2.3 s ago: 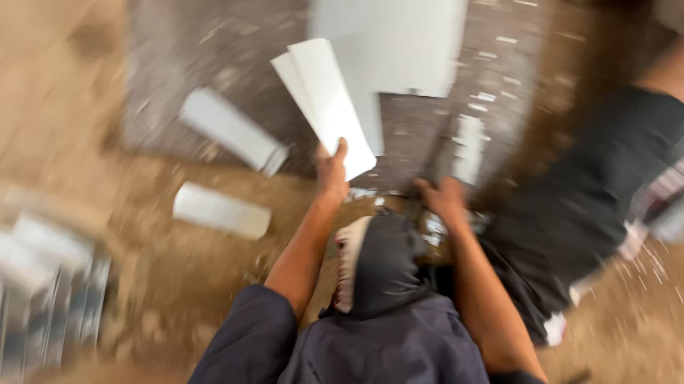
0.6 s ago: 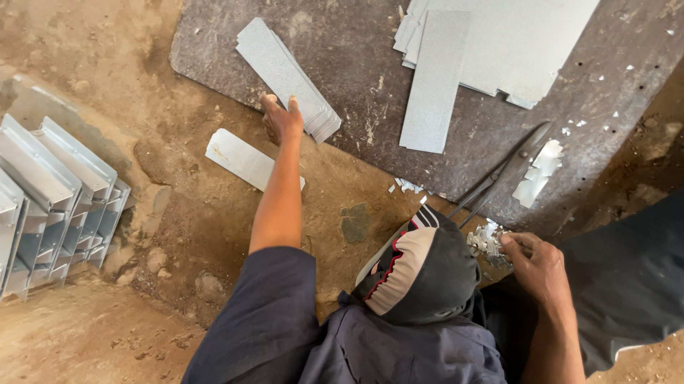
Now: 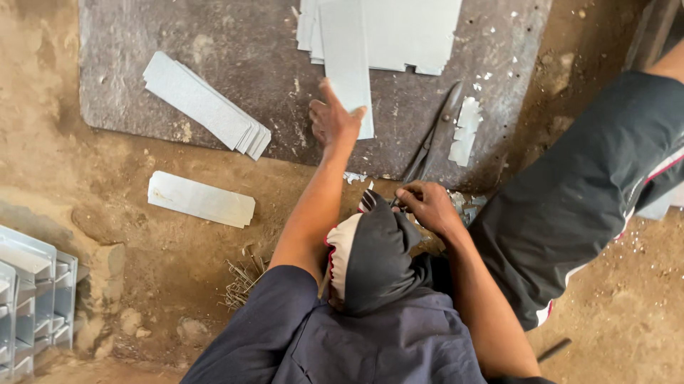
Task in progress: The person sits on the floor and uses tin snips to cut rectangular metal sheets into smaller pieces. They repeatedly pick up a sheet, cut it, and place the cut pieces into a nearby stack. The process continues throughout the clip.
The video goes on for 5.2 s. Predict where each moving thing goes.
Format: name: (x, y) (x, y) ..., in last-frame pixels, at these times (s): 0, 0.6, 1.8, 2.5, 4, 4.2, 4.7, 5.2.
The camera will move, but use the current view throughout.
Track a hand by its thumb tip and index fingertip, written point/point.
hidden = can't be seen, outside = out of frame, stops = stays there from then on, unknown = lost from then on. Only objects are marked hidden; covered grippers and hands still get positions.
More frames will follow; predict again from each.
bunch of rectangular metal strips: (346, 66) (427, 129) (438, 118) (443, 120) (353, 95) (354, 126) (357, 113) (340, 127)
left hand: (364, 109)/(322, 78) (375, 108)/(342, 94) (340, 94)/(335, 105) (430, 159)/(424, 148) (369, 159)/(369, 147) (373, 160)/(374, 152) (379, 163)/(374, 146) (371, 162)/(360, 144)
right hand: (399, 192)/(403, 191) (428, 141)/(426, 152) (441, 147)/(438, 149) (435, 153)/(435, 145) (377, 163)/(382, 160) (390, 174)/(396, 158) (401, 179)/(403, 161) (403, 182)/(421, 186)

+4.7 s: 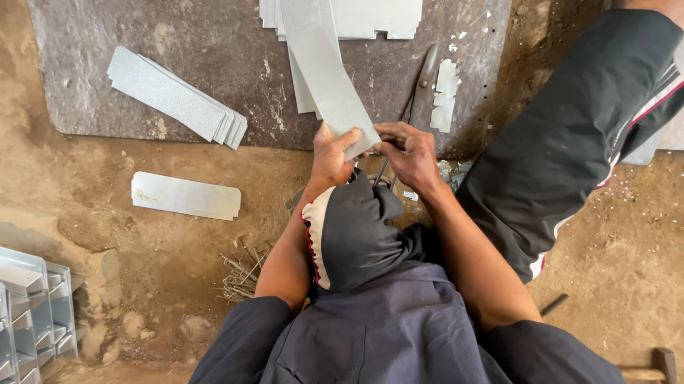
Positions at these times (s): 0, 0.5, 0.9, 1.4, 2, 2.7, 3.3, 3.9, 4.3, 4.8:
tin snips: (418, 107) (413, 111) (452, 85) (423, 113) (423, 109) (416, 120) (406, 118) (418, 100) stops
bunch of rectangular metal strips: (331, 85) (319, 105) (292, 59) outside outside (377, 5) outside (379, 124) (339, 54) (370, 153)
left hand: (356, 132)/(348, 116) (347, 131)/(335, 115) (338, 100)/(319, 80) (398, 29)/(378, 8) (402, 32)/(379, 9) (413, 46)/(397, 27) (381, 58)/(366, 26) (333, 55)/(346, 58) (362, 111)/(350, 100) (360, 132)/(355, 116)
right hand: (379, 145)/(378, 126) (385, 152)/(403, 154) (420, 138)/(421, 139) (408, 153)/(401, 153) (408, 142)/(402, 141) (396, 155)/(392, 150) (394, 147)/(403, 163) (425, 162)/(416, 158) (385, 119)/(389, 111) (366, 133)/(370, 114)

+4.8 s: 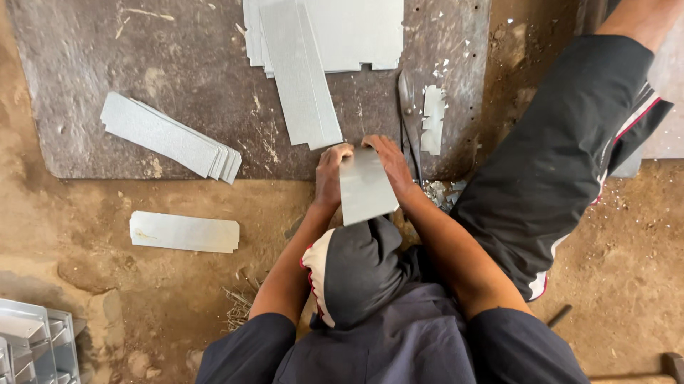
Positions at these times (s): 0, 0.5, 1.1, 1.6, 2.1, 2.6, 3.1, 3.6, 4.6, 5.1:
tin snips: (408, 128) (408, 128) (408, 128) (410, 140) (412, 135) (417, 147) (425, 150) (412, 148) (413, 142) (406, 142)
bunch of rectangular metal strips: (367, 186) (333, 120) (329, 116) (306, 116) (327, 120) (303, 109) (320, 40) (332, 28) (379, 37) (337, 57)
left hand: (355, 166)/(349, 151) (351, 159)/(345, 147) (359, 163)/(348, 137) (355, 163)/(336, 139) (365, 164)/(347, 137) (350, 151)/(328, 129) (379, 92)/(348, 63) (391, 83)/(362, 55) (417, 77)/(397, 49) (374, 103)/(359, 79)
right hand: (362, 167)/(364, 148) (369, 157)/(362, 148) (389, 183)/(390, 161) (402, 179)/(425, 175) (403, 177)/(424, 177) (403, 170)/(407, 176) (412, 185)/(403, 187) (399, 183)/(390, 181) (393, 173)/(391, 174) (394, 170)/(387, 171)

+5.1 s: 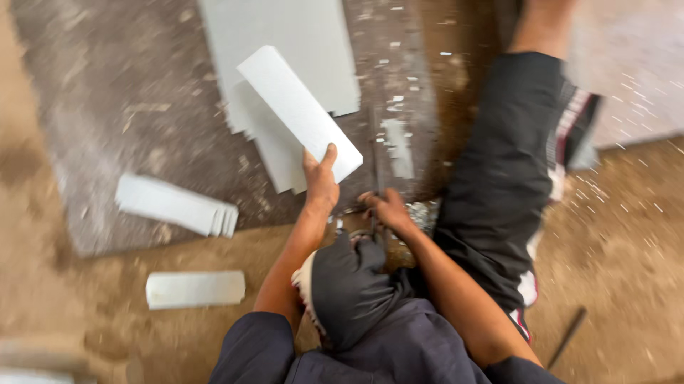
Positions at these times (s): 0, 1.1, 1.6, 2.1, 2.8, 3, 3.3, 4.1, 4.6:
bunch of rectangular metal strips: (299, 113) (154, 196) (156, 194) (158, 199) stops
bunch of rectangular metal strips: hidden (274, 130) (274, 130) (263, 135) (373, 159) (360, 153) (366, 160) (358, 154) (328, 152)
left hand: (334, 145)/(319, 128) (169, 203)/(151, 220) (174, 192)/(137, 206) (277, 153)/(244, 147) (293, 158)/(249, 151) (283, 160)/(279, 173) (348, 183)/(356, 189) (334, 181)/(328, 167) (334, 180)/(326, 163)
right hand: (369, 200)/(365, 202) (386, 206)/(388, 198) (391, 210)/(393, 203) (350, 197)/(352, 192) (369, 170)/(371, 173) (359, 172)/(360, 172) (366, 168)/(364, 166) (363, 169)/(361, 167) (339, 184)/(336, 170)

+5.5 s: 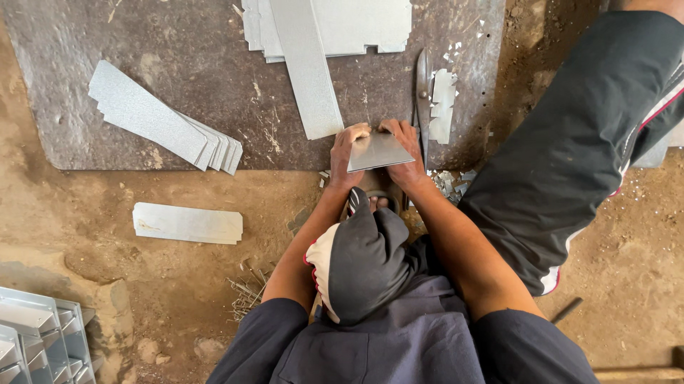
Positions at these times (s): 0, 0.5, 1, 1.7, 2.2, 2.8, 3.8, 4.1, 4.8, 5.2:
tin snips: (421, 119) (421, 119) (421, 119) (421, 119) (421, 127) (448, 119) (421, 142) (423, 147) (414, 146) (419, 139)
bunch of rectangular metal strips: (378, 150) (367, 118) (323, 97) (326, 95) (317, 118) (303, 64) (341, 2) (350, 6) (378, 32) outside
left hand: (370, 139)/(367, 131) (366, 134)/(359, 127) (357, 151)/(349, 132) (365, 149)/(351, 125) (360, 159)/(346, 138) (357, 111)/(333, 84) (405, 68)/(379, 50) (411, 71)/(386, 43) (426, 72)/(406, 43) (364, 63)/(363, 40)
right hand: (381, 144)/(379, 133) (382, 140)/(378, 134) (371, 163)/(373, 157) (394, 169)/(397, 149) (413, 164)/(428, 161) (428, 167)/(432, 169) (410, 172)/(402, 166) (408, 172)/(412, 192) (397, 170)/(397, 170) (417, 140)/(434, 134)

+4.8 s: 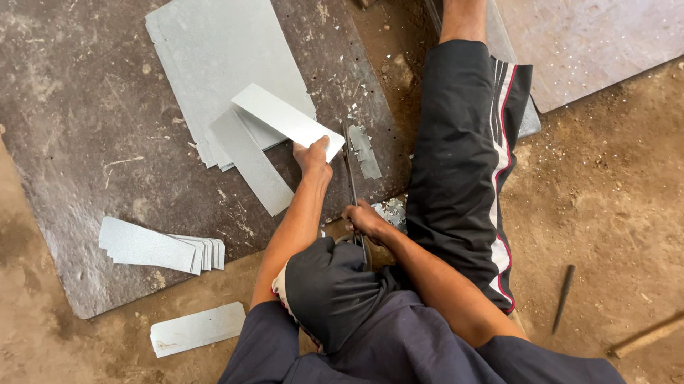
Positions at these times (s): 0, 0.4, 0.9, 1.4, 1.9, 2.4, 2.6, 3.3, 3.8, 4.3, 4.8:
tin snips: (352, 188) (349, 181) (342, 165) (342, 165) (342, 165) (342, 165) (342, 165) (349, 178) (356, 179) stops
bunch of rectangular metal strips: (289, 121) (258, 89) (291, 189) (276, 181) (323, 212) (253, 166) (258, 170) (250, 185) (241, 180) (247, 123) (259, 119)
left hand: (328, 133)/(308, 120) (275, 145)/(267, 132) (233, 161)/(251, 154) (290, 199)/(285, 197) (311, 206)/(305, 197) (290, 202)/(280, 184) (299, 201)/(288, 184) (294, 204)/(280, 191) (291, 200)/(273, 187) (301, 137)/(280, 128) (313, 140)/(295, 131)
right hand: (347, 211)/(348, 212) (345, 182)/(362, 172) (349, 206)/(344, 208) (312, 188)/(322, 191) (328, 201)/(322, 195) (311, 198)/(318, 196) (319, 205)/(322, 195) (349, 208)/(367, 194) (352, 203)/(359, 201) (361, 212)/(359, 215) (352, 204)/(352, 207)

